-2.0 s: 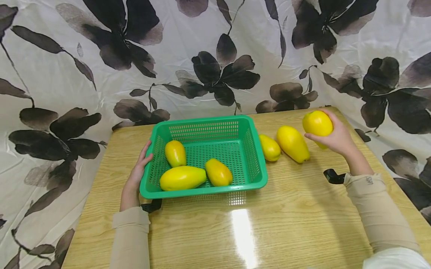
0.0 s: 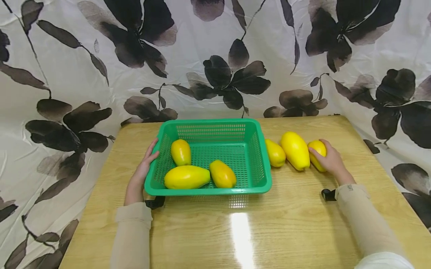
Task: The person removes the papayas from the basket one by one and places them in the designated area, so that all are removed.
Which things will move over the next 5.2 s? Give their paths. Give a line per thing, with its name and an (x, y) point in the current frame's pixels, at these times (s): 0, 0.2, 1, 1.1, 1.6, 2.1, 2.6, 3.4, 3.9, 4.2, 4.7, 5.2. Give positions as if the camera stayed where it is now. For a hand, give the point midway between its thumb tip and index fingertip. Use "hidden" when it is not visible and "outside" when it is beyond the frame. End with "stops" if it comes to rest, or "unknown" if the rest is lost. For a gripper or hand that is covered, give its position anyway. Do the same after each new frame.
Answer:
roundish yellow papaya: (318, 155) (314, 156) (311, 160) (314, 160) (306, 161) stops
right hand: (308, 143) (307, 144) (309, 142) (311, 142) (309, 130) (270, 114) (221, 117) (193, 146) (200, 169) (201, 173) (201, 174) (201, 170)

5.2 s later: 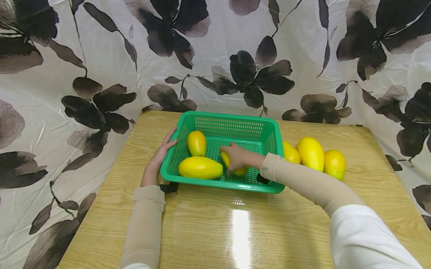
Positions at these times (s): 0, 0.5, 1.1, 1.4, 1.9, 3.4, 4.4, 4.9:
orange-yellow papaya: (234, 162) (240, 146) (266, 141) (280, 143) (305, 144) (303, 182) (294, 189) (293, 189)
right hand: (216, 163) (220, 145) (245, 137) (259, 138) (283, 136) (282, 175) (276, 180) (274, 180)

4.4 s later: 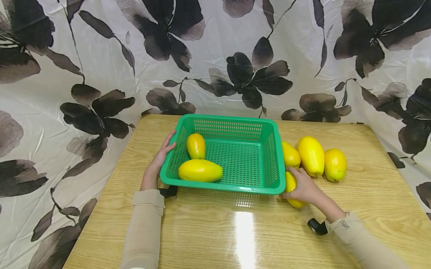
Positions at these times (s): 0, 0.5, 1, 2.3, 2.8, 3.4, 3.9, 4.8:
right hand: (275, 181) (274, 181) (277, 178) (268, 150) (243, 143) (215, 142) (196, 152) (183, 170)

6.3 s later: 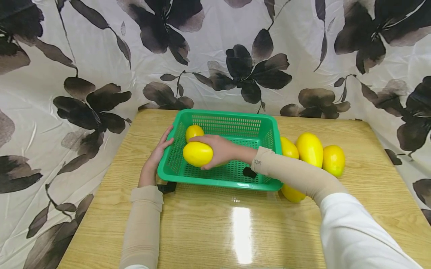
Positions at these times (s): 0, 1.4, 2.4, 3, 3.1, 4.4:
long yellow papaya with green tip: (203, 154) (276, 145) (320, 159) (320, 173) (319, 174) hidden
right hand: (190, 154) (258, 139) (303, 149) (306, 160) (306, 161) unknown

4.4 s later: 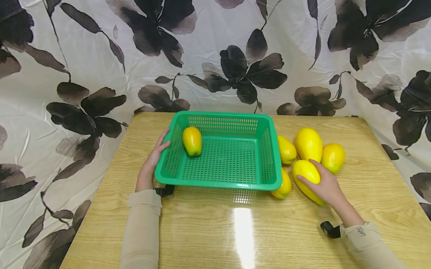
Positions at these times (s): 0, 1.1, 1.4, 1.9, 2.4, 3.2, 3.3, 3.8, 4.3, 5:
small yellow papaya: (192, 141) (192, 141) (192, 141) (192, 141) (192, 141) (192, 141) (193, 141) (193, 140) (192, 139) (202, 127)

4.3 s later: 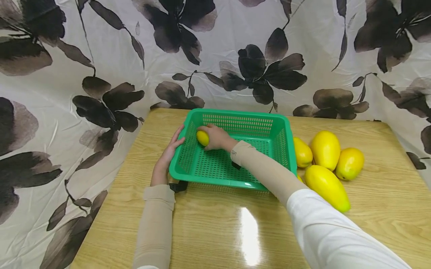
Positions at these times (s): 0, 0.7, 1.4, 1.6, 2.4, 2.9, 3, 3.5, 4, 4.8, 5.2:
small yellow papaya: (206, 138) (217, 126) (239, 121) (250, 120) (317, 125) (348, 140) (355, 145) (362, 169) (359, 182) (351, 190) (349, 195)
right hand: (195, 139) (205, 128) (222, 121) (232, 120) (299, 121) (330, 134) (336, 139) (347, 161) (345, 173) (336, 179) (334, 182)

